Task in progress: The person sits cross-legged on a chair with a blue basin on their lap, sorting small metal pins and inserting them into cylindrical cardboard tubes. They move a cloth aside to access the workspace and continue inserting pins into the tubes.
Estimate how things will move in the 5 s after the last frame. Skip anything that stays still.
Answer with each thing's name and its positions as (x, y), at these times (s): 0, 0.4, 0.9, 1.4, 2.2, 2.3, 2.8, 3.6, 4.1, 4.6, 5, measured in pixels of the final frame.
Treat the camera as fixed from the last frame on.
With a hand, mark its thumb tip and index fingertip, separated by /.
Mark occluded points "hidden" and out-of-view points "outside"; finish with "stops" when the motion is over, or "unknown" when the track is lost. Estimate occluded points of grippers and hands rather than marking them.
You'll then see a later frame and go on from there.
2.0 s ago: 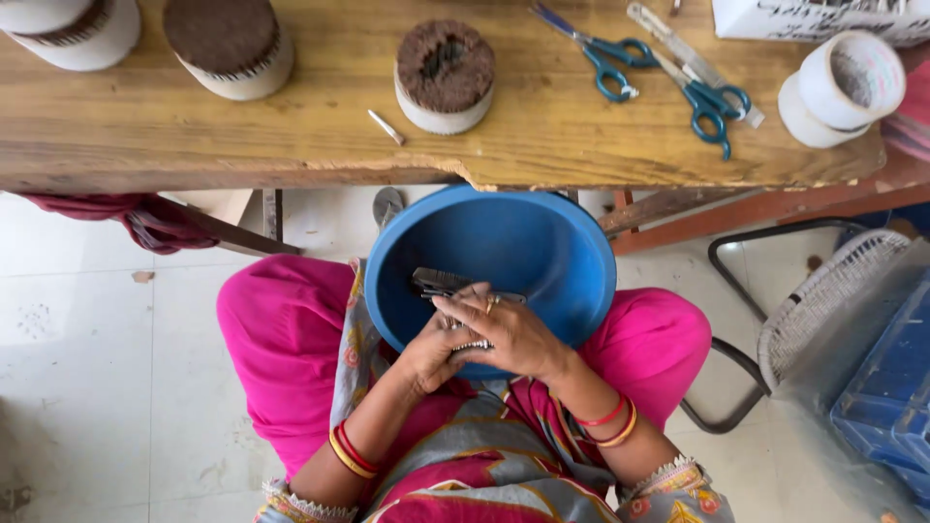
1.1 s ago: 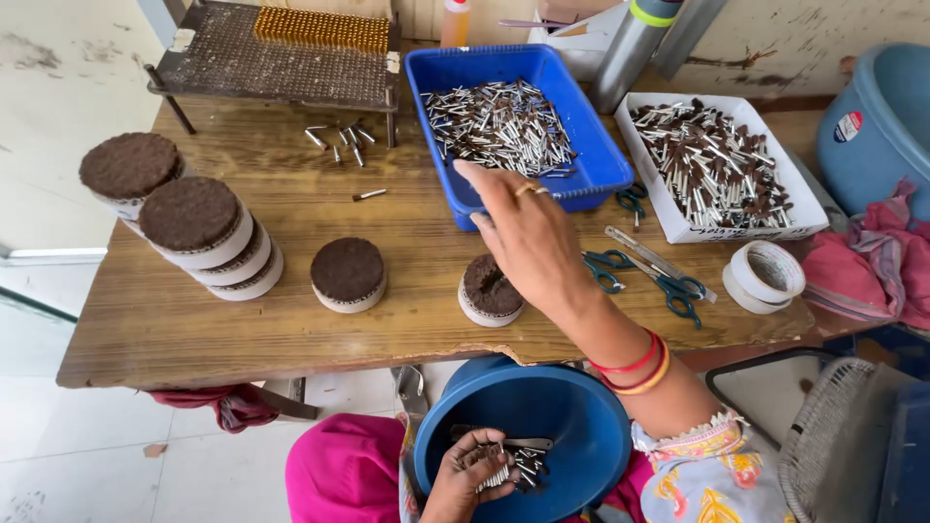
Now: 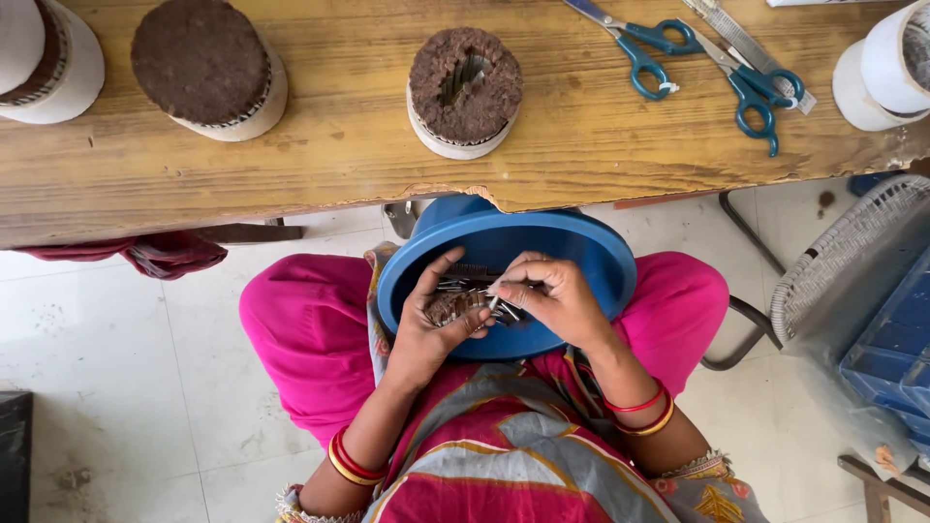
bundle of metal pins with brown bristles: (455, 307) (455, 308) (452, 310) (446, 308) (441, 303) (450, 308) (447, 313) (443, 313) (444, 315) (447, 312) (432, 315)
left hand: (482, 315)/(465, 255) (483, 319)/(468, 254) (479, 321)/(469, 263) (474, 314)/(473, 283) (468, 307)/(466, 280) (474, 312)/(465, 269) (479, 320)/(467, 263) (476, 319)/(467, 262) (471, 317)/(465, 266) (474, 320)/(461, 263) (458, 306)/(461, 274)
right hand: (512, 280)/(506, 279) (506, 282)/(496, 282) (498, 286)/(489, 288) (501, 276)/(495, 278) (518, 261)/(507, 274) (514, 266)/(499, 283) (495, 280)/(487, 280) (499, 274)/(494, 284) (485, 286)/(481, 288) (484, 294)/(480, 298) (564, 63)/(556, 35)

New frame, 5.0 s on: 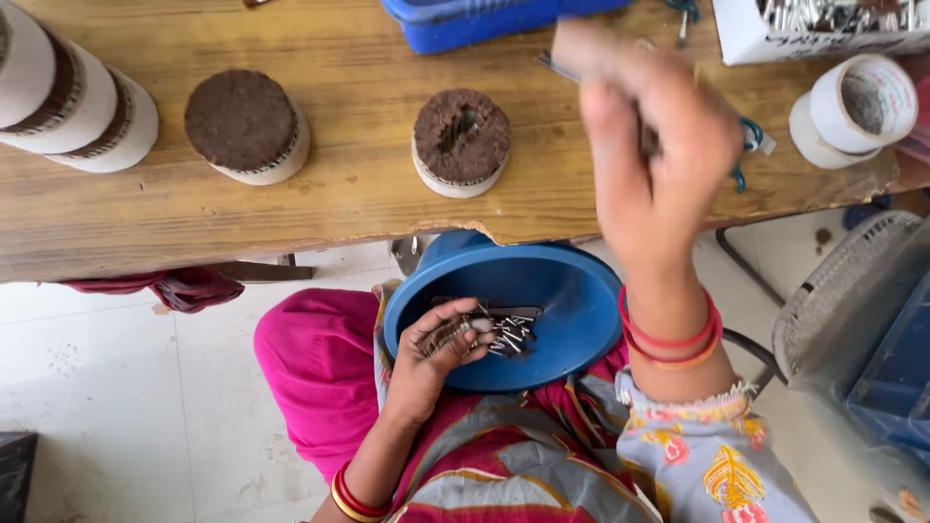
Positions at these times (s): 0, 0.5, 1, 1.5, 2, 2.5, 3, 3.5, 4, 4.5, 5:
bundle of metal pins with brown bristles: (443, 336) (410, 315) (400, 317) (397, 330) (440, 334) (469, 323) (465, 329) (462, 330) (456, 325) stops
left hand: (468, 328)/(472, 297) (439, 310)/(440, 280) (426, 314)/(423, 281) (419, 321)/(412, 283) (462, 332)/(450, 275) (495, 332)/(488, 274) (492, 333)/(483, 272) (492, 335)/(486, 278) (487, 329)/(477, 279) (489, 331)/(479, 277) (484, 328)/(472, 278)
right hand: (571, 109)/(565, 86) (488, 314)/(484, 307) (463, 289)/(466, 280) (483, 276)/(481, 269) (484, 278)/(479, 263) (513, 293)/(507, 298) (510, 296)/(501, 296) (503, 303)/(496, 305) (491, 310)/(486, 304) (513, 289)/(514, 303) (498, 294)/(496, 293)

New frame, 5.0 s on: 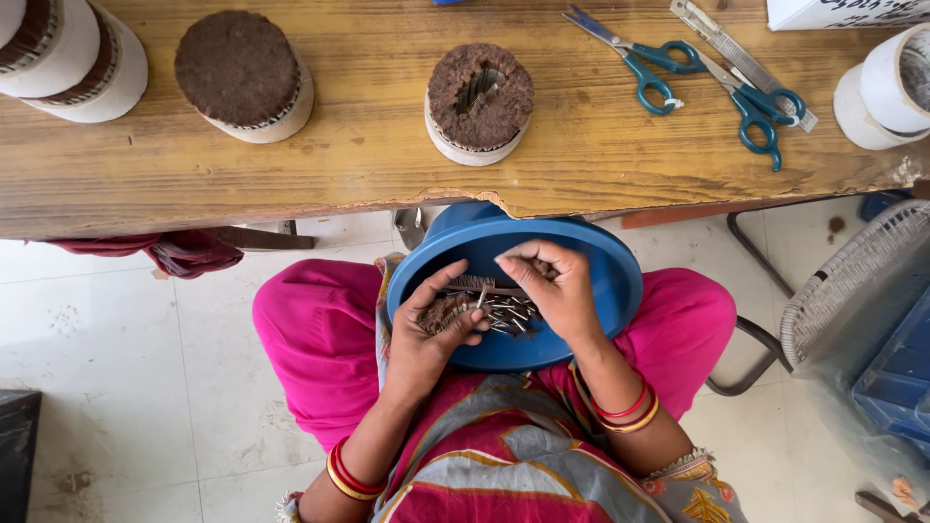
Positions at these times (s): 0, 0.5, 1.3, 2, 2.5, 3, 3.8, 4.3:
bundle of metal pins with brown bristles: (446, 311) (445, 310) (445, 323) (446, 320) (444, 324) (438, 330) (380, 319) (377, 326)
left hand: (478, 316)/(465, 266) (477, 314)/(464, 264) (472, 327)/(459, 261) (479, 324)/(471, 270) (466, 307)/(483, 309) (450, 306)/(466, 302) (399, 309)/(391, 273) (391, 310)/(383, 269)
right hand: (492, 282)/(490, 281) (480, 298)/(478, 294) (494, 286)/(489, 287) (488, 292)/(479, 292) (506, 270)/(504, 280) unknown

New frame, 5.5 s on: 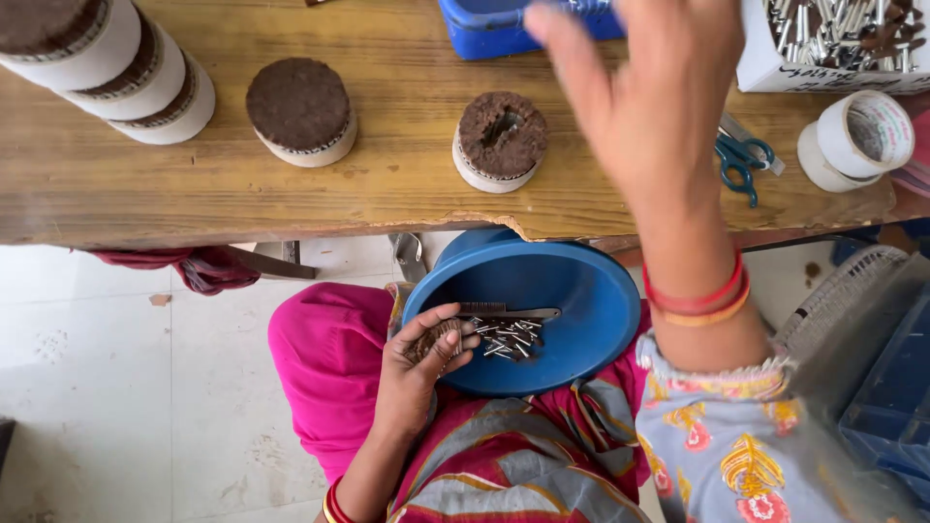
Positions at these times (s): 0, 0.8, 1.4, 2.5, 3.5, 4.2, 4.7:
bundle of metal pins with brown bristles: (437, 340) (459, 332) (461, 342) (449, 337) (462, 346) stops
left hand: (454, 335)/(455, 306) (486, 339)/(471, 277) (493, 345)/(483, 287) (466, 331)/(465, 293) (476, 339)/(475, 310) (485, 345)/(467, 279) (492, 349)/(478, 282)

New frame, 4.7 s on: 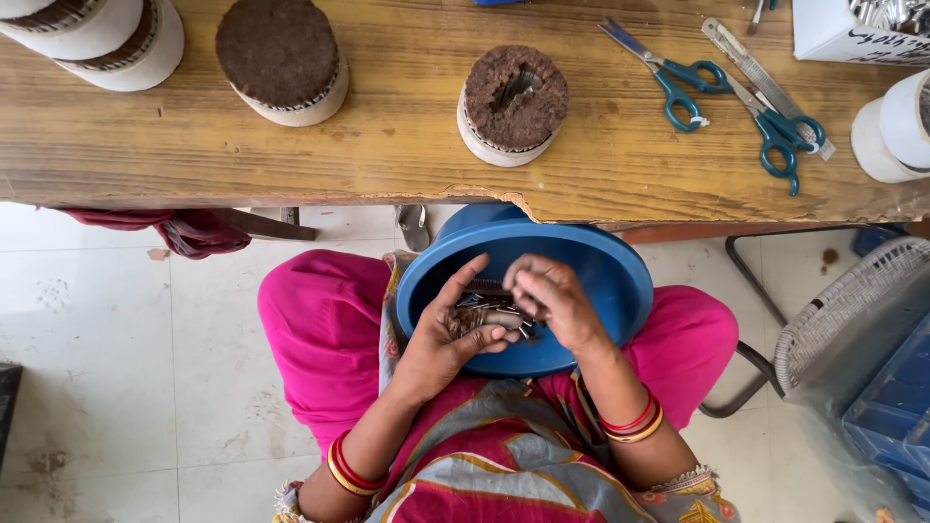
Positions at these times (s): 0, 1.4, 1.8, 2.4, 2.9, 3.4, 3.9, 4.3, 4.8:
left hand: (497, 331)/(483, 259) (481, 312)/(478, 282) (494, 327)/(484, 268) (491, 327)/(478, 265) (494, 330)/(482, 265) (472, 320)/(472, 284) (482, 330)/(463, 262) stops
right hand: (515, 286)/(507, 294) (521, 274)/(509, 289) (518, 282)/(514, 290) (506, 287)/(502, 299) (492, 296)/(487, 303) (612, 79)/(609, 62) (508, 289)/(501, 296) (510, 287)/(507, 296) (500, 291)/(498, 299)

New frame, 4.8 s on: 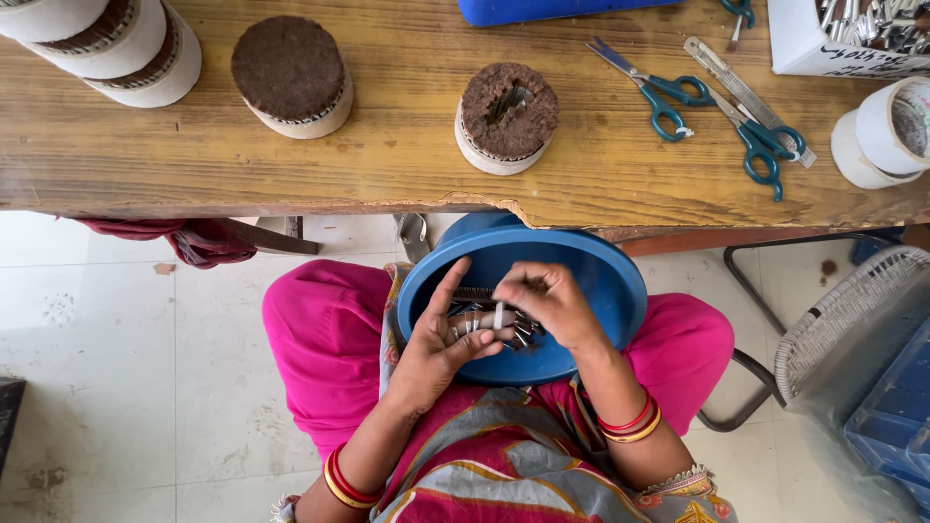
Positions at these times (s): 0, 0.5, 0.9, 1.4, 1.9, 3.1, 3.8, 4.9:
bundle of metal pins with brown bristles: (465, 328) (474, 330) (480, 314) (560, 119) (528, 110) hidden hidden hidden
bundle of metal pins with brown bristles: hidden hidden hidden hidden hidden (530, 267) (510, 329) (500, 342)
left hand: (489, 334)/(464, 262) (492, 341)/(470, 268) (491, 339)/(464, 269) (492, 322)/(482, 266) (512, 155)/(466, 89) (563, 296)/(542, 171) (532, 339)/(489, 257) (515, 329)/(500, 269)
right hand: (503, 291)/(502, 299) (484, 311)/(487, 320) (467, 308)/(476, 307) (546, 129)/(562, 95) (524, 160)/(542, 119) (513, 260)/(523, 245) (561, 349)/(515, 346) (488, 367)/(464, 308)

